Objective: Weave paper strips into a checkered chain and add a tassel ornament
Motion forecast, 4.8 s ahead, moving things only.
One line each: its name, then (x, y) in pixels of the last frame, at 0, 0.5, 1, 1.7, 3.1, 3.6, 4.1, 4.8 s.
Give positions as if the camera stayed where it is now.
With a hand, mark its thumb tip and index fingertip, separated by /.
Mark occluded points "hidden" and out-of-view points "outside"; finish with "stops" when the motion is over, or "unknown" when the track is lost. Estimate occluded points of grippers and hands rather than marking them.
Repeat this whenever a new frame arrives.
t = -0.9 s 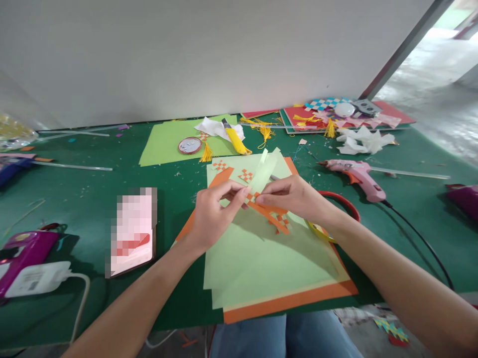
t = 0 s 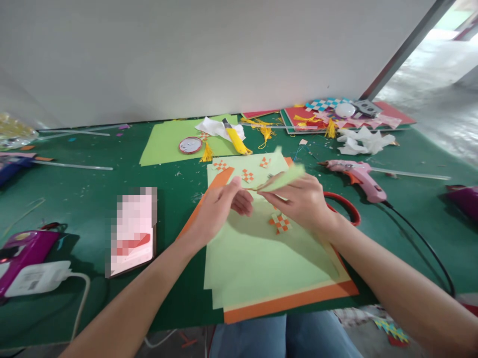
orange and green paper weave with long strips: (270, 185) (252, 180) (259, 188) (259, 189) (262, 187) stops
left hand: (245, 180)/(252, 205) (242, 181)/(240, 202) (249, 189)/(246, 209) (253, 193)/(247, 206) (253, 202)/(250, 181) (255, 198)/(252, 183) (252, 193)/(250, 179) (253, 194)/(251, 177)
right hand: (262, 192)/(260, 198) (268, 176)/(271, 156) (261, 190)/(264, 197) (258, 194)/(262, 201) (258, 188)/(266, 199) (256, 191)/(257, 197) (258, 190)/(262, 199) (259, 189)/(261, 198)

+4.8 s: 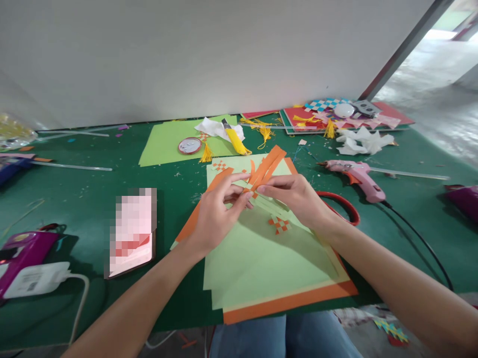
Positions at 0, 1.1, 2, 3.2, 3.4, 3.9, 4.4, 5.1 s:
left hand: (253, 194)/(250, 178) (252, 194)/(249, 175) (251, 203)/(260, 188) (253, 201)/(256, 189) (254, 198)/(252, 180) (255, 196)/(251, 178) (254, 197)/(251, 188) (248, 191)/(246, 186)
right hand: (258, 189)/(261, 198) (256, 191)/(261, 200) (262, 183)/(268, 191) (263, 182)/(265, 192) (261, 183)/(269, 194) (260, 186)/(266, 196) (256, 190)/(261, 198) (256, 192)/(256, 199)

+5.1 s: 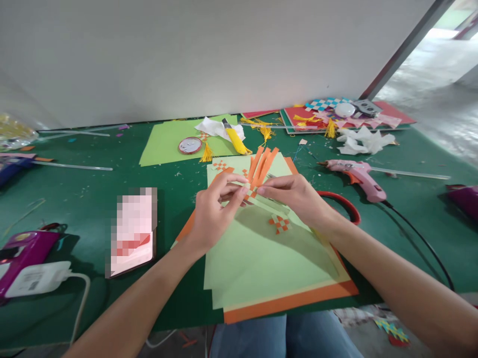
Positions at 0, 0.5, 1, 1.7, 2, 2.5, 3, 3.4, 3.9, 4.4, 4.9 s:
orange and green paper weave with long strips: (256, 186) (256, 186) (255, 186) (256, 187) (258, 190) (257, 193) (247, 207) (249, 220) (254, 230) (255, 225) (251, 217)
small checkered woven paper piece: (279, 224) (279, 224) (279, 224) (279, 224) (279, 224) (279, 224) (279, 227) (274, 213) (269, 200) (264, 189) (264, 189)
left hand: (249, 190)/(246, 185) (246, 189)/(245, 184) (249, 190)/(246, 177) (250, 190)/(246, 178) (250, 192)/(247, 177) (254, 193)/(248, 177) (250, 200)/(253, 186) (254, 212)/(260, 198) (263, 228)/(265, 215) (261, 218)/(261, 209) (258, 212)/(257, 198)
right hand: (257, 191)/(256, 198) (254, 192)/(260, 204) (254, 195)/(258, 205) (254, 195)/(254, 198) (257, 188)/(257, 190) (264, 175)/(261, 171) (284, 228)/(273, 221) (278, 208)/(270, 212) (263, 203)/(251, 193) (268, 222)/(252, 202) (265, 216)/(254, 195)

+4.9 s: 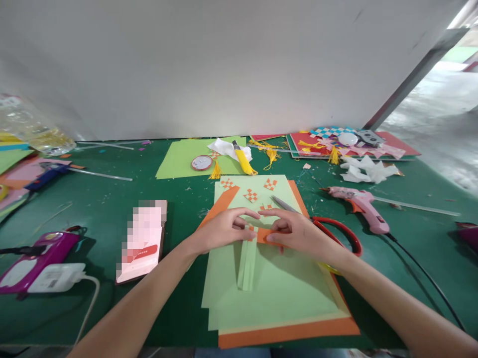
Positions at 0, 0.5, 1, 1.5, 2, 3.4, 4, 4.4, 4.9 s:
orange and green paper weave with long strips: (253, 239) (223, 218) (209, 216) (209, 210) stops
small checkered woven paper piece: (267, 208) (267, 208) (267, 208) (267, 208) (271, 210) (282, 217) (282, 209) (279, 236) (279, 236)
small checkered woven paper piece: (250, 196) (250, 196) (250, 196) (254, 194) (255, 192) (267, 228) (264, 221) (258, 215) (259, 220)
scissors with red and yellow handles: (319, 231) (319, 231) (325, 237) (336, 241) (327, 240) stops
left hand: (260, 234)/(260, 219) (232, 212)/(231, 212) (214, 207)/(217, 212) (246, 201)/(254, 201) (246, 196)/(261, 183) (266, 227)/(269, 209) (265, 216)/(262, 203) (260, 212)/(258, 203) (261, 218)/(262, 209)
right hand: (267, 238)/(258, 215) (282, 207)/(278, 200) (293, 209)/(285, 198) (300, 206)/(295, 197) (279, 214)/(270, 213) (281, 219)/(293, 230) (280, 210)/(296, 223) (285, 219)/(292, 221) (349, 207)/(367, 218)

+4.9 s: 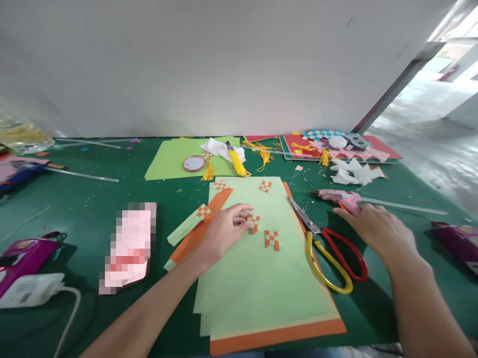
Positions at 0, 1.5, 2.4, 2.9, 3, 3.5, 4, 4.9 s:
small checkered woven paper piece: (271, 240) (271, 240) (271, 240) (271, 240) (271, 240) (271, 240) (272, 239) (281, 238)
pink hot glue gun: (346, 202) (294, 206) (293, 206) (296, 204) (297, 204) (334, 199) (334, 204) (334, 204)
right hand: (338, 209)/(355, 219) (299, 218)/(302, 207) (299, 218)/(302, 207) (302, 218)/(305, 206) (301, 217)/(305, 204) (329, 205)/(341, 204) (274, 241)/(274, 227) (281, 233)/(283, 231)

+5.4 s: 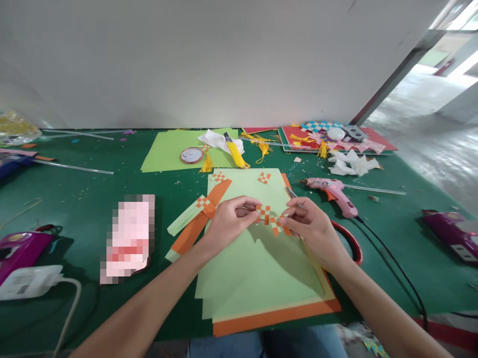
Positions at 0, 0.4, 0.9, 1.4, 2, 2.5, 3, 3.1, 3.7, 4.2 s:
left hand: (263, 213)/(262, 208) (265, 214)/(264, 208) (265, 215)/(264, 208) (266, 213)/(265, 208) (271, 216)/(264, 215) (276, 220)/(264, 219) (274, 221)/(265, 216) stops
right hand: (280, 218)/(288, 208) (278, 218)/(291, 214) (276, 219)/(290, 213) (275, 216)/(274, 215) (274, 221)/(279, 227) (275, 221)/(277, 226) (275, 222)/(279, 230) stops

